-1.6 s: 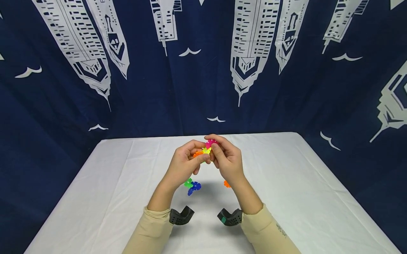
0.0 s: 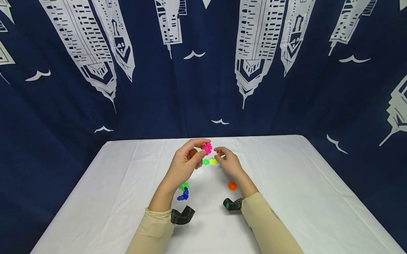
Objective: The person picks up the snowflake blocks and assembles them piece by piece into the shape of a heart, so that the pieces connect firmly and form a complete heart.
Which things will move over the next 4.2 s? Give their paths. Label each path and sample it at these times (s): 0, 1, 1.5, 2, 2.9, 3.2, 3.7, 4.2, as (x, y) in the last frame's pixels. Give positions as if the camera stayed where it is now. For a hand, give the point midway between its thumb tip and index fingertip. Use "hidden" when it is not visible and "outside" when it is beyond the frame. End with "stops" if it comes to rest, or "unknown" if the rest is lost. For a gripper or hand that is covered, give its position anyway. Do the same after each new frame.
yellow snowflake block: (214, 162) (215, 165) (217, 160) (227, 142) (218, 147) stops
left hand: (212, 147) (213, 150) (217, 154) (217, 153) (217, 153) (217, 154) (218, 154) (216, 151)
right hand: (220, 153) (218, 165) (221, 158) (231, 141) (222, 143) (221, 144) (221, 144) (217, 149)

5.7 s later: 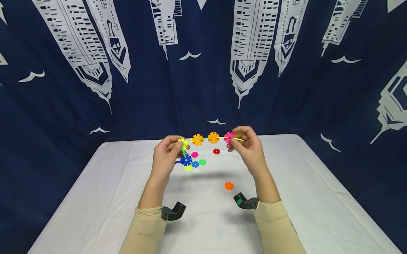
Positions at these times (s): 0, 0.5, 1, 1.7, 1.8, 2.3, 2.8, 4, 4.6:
multicolored snowflake block chain: (198, 140) (200, 149) (204, 157) (214, 145) (214, 145) (219, 152) (223, 156) (225, 161) (224, 162)
yellow snowflake block: (237, 139) hidden hidden (234, 175) (233, 176) (225, 182) (229, 184) (222, 187) (220, 184)
left hand: (188, 141) (191, 145) (203, 152) (197, 144) (197, 145) (202, 149) (206, 149) (194, 175) (192, 175)
right hand: (236, 136) (223, 152) (207, 159) (216, 145) (216, 144) (211, 147) (211, 150) (218, 144) (216, 144)

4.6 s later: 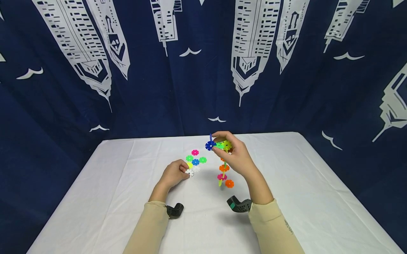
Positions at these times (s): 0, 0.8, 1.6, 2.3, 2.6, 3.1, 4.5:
yellow snowflake block: (221, 182) (225, 183) (228, 185) (230, 186) (231, 184) (232, 182) (230, 191)
white snowflake block: (190, 172) (192, 154) (195, 148) (197, 149) (198, 149) (199, 150) (204, 143)
left hand: (193, 173) (195, 153) (199, 145) (202, 148) (202, 148) (204, 148) (199, 145)
right hand: (217, 143) (213, 144) (206, 152) (205, 155) (206, 156) (207, 157) (210, 146)

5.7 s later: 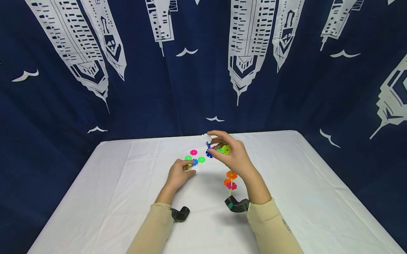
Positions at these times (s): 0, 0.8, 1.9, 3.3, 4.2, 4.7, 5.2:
multicolored snowflake block chain: (227, 153) (226, 154) (226, 153) (225, 167) stops
yellow snowflake block: (231, 192) (231, 193) (233, 194) hidden (219, 201) (218, 199) (219, 197)
white snowflake block: (195, 169) (194, 170) (190, 154) (195, 147) (201, 146) stops
left hand: (200, 167) (200, 172) (194, 152) (202, 148) (205, 145) stops

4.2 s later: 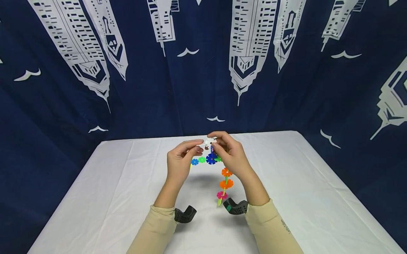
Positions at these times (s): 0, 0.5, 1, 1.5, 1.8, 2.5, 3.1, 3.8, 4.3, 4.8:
yellow snowflake block: (220, 201) (219, 198) (220, 197) (223, 194) (225, 193) (226, 192) (226, 191) (225, 196) (221, 192) (215, 194)
right hand: (215, 140) (216, 139) (217, 140) (218, 141) (218, 142) (220, 144) (220, 144) (218, 143) (213, 145) (210, 148)

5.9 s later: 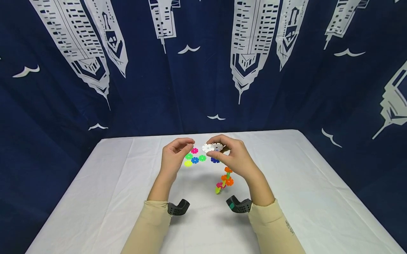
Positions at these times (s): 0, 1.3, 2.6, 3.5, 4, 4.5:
yellow snowflake block: (188, 164) (188, 164) (190, 159) (196, 147) (196, 149) (198, 150)
left hand: (198, 143) (195, 164) (195, 158) (202, 145) (202, 148) (204, 149)

